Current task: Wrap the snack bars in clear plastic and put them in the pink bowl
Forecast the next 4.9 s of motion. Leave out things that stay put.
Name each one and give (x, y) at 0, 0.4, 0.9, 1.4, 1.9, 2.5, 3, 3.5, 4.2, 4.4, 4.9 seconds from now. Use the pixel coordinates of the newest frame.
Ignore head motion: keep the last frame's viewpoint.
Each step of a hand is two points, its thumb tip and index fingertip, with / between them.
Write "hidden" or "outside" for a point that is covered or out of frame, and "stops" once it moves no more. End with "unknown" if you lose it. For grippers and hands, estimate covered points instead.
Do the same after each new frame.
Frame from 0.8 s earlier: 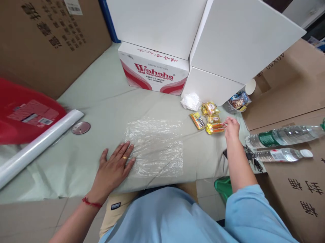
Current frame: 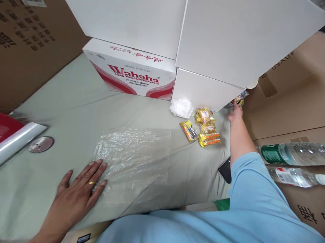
clear plastic wrap sheet: (133, 164) (133, 164) (133, 164) (129, 165) (148, 137) (142, 143) (135, 160) (137, 159) (124, 168) (116, 178) (100, 189)
left hand: (104, 183)/(107, 163) (105, 181)/(109, 162) (107, 184)/(108, 162) (108, 186)/(107, 164) (100, 186)/(103, 165) (124, 153)/(120, 142) (100, 174)/(114, 157) (112, 169)/(117, 154) (99, 174)/(110, 157) (99, 165)/(106, 158) (123, 147)/(126, 134)
right hand: (236, 103)/(232, 102) (218, 117)/(217, 109) (164, 186)/(158, 173) (119, 168)/(116, 159) (134, 126)/(135, 117) (132, 167)/(129, 158) (178, 165)/(182, 155) (171, 168)/(177, 155) (107, 208)/(99, 191) (100, 215)/(96, 195) outside/(89, 231)

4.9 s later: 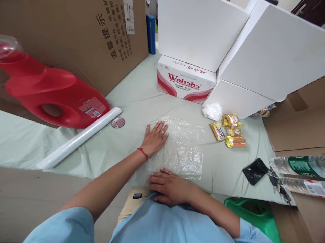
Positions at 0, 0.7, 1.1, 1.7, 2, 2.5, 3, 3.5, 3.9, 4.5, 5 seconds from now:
clear plastic wrap sheet: (179, 150) (165, 143) (165, 143) (165, 143) (173, 143) (187, 139) (189, 142) (183, 143) (183, 143) (178, 144) (158, 157)
pink bowl: hidden hidden (139, 59) (139, 59) (139, 59) (137, 82) (160, 110) (185, 98) (168, 95) (107, 138) (196, 133)
bunch of assorted colorful snacks: hidden hidden (136, 48) (136, 48) (136, 48) (135, 72) (159, 102) (188, 101) (173, 102) (169, 107) (169, 107)
small white tissue piece: hidden (207, 112) (216, 114) (204, 122) stops
left hand: (167, 134)/(168, 125) (167, 134)/(168, 125) (167, 134)/(168, 125) (167, 134)/(168, 125) (153, 118)/(153, 112) (145, 95)/(141, 93) (161, 128)/(159, 131) (168, 97)/(168, 103) (143, 97)/(146, 100) (115, 158)/(108, 164) (192, 162)/(186, 166)
right hand: (155, 200)/(147, 188) (213, 110)/(213, 110) (218, 117)/(222, 116) (181, 154)/(177, 149) (178, 165)/(173, 157) (179, 164)/(173, 158) (179, 163)/(173, 157) (179, 163)/(173, 156) (179, 162)/(174, 153) (184, 164)/(171, 156) (168, 184)/(159, 180)

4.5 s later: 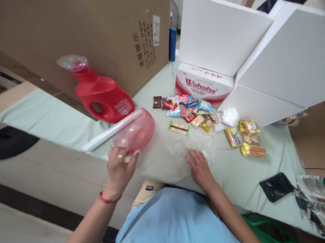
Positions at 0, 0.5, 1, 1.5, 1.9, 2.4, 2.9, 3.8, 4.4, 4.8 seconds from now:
clear plastic wrap sheet: (190, 145) (170, 155) (173, 160) (173, 160) (179, 160) stops
pink bowl: (134, 132) (209, 137) (210, 145) (221, 158) (234, 177) (231, 174) stops
orange and yellow snack pack: (253, 151) (253, 151) (253, 151) (253, 151) (253, 151) (253, 149) (257, 153) (230, 164) (236, 165) (236, 165)
yellow snack pack with dark stripes: (233, 138) (233, 138) (233, 138) (233, 138) (233, 138) (233, 138) (233, 138) (233, 138) (232, 136) (259, 143)
left hand: (137, 150)/(131, 153) (203, 162)/(197, 165) (204, 166)/(204, 166) (204, 174)/(208, 170) (171, 153)/(176, 144) (169, 154)/(172, 145) (168, 153)/(170, 145) stops
right hand: (194, 166)/(183, 156) (178, 182)/(170, 177) (201, 186)/(194, 180) (236, 167)/(237, 161) (255, 177)/(251, 174) (258, 145)/(257, 150) (257, 148)/(258, 149) (231, 162)/(231, 158) (230, 136)/(233, 133) (255, 149)/(255, 146)

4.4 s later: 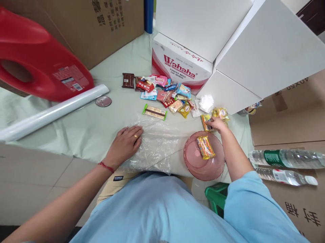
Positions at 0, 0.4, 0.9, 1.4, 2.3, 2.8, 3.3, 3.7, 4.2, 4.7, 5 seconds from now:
yellow snack pack with dark stripes: (207, 122) (228, 125) (194, 151) (198, 153) stops
yellow snack pack: (222, 124) (222, 124) (222, 124) (220, 125) (202, 139) (200, 138) (204, 138) stops
yellow snack pack: (220, 114) (220, 114) (220, 114) (220, 114) (220, 114) (220, 114) (219, 114) (224, 115) (207, 164) (210, 167) (208, 164)
right hand: (205, 122)/(208, 120) (224, 131)/(224, 129) (196, 151)/(196, 145) (221, 124)/(224, 126) (200, 139)/(200, 137) (203, 136)/(209, 131) (217, 112)/(219, 114) (222, 119)/(224, 115) (207, 169)/(202, 161) (209, 170)/(201, 163) (220, 157)/(212, 148)

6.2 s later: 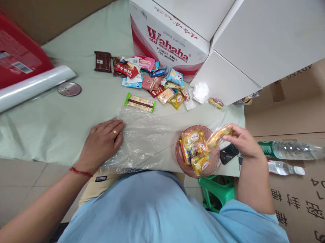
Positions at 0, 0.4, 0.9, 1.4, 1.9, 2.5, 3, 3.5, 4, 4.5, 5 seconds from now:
yellow snack pack: (219, 136) (185, 152) (186, 150) stops
yellow and red snack pack: (216, 103) (216, 103) (216, 103) (216, 103) (216, 103) (216, 103) (216, 103) (214, 101) (212, 104) (224, 115) (201, 146)
right hand: (222, 136)/(221, 129) (186, 149)/(181, 144) (185, 159)/(182, 150) (190, 154)/(186, 148) (198, 152)/(194, 150) (194, 159)/(188, 155) (203, 149)/(199, 149) (216, 105)/(218, 100) (209, 107)/(213, 102) (220, 117)/(224, 110) (204, 149)/(195, 147)

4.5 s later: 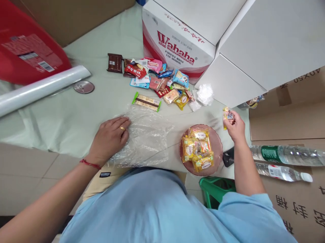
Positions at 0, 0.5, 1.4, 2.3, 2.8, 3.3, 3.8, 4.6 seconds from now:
clear plastic wrap sheet: (145, 138) (145, 138) (145, 138) (145, 138) (138, 142) (143, 145) (140, 148) (140, 148)
pink bowl: (201, 149) (201, 149) (200, 150) (224, 114) stops
yellow and red snack pack: (227, 117) (204, 147) (229, 113) stops
cream-colored snack bar: (171, 97) (171, 97) (171, 97) (171, 97) (171, 97) (171, 97) (171, 97) (162, 124)
left hand: (128, 130)/(132, 122) (128, 130)/(133, 122) (128, 131)/(132, 123) (127, 131)/(134, 124) (125, 129)/(132, 121) (134, 129)/(141, 119) (133, 135)/(138, 121) (134, 134)/(138, 121)
right hand: (224, 119)/(228, 112) (207, 149)/(198, 147) (216, 152)/(214, 150) (209, 127)/(208, 129) (166, 145)/(170, 144) (176, 151)/(179, 153) unknown

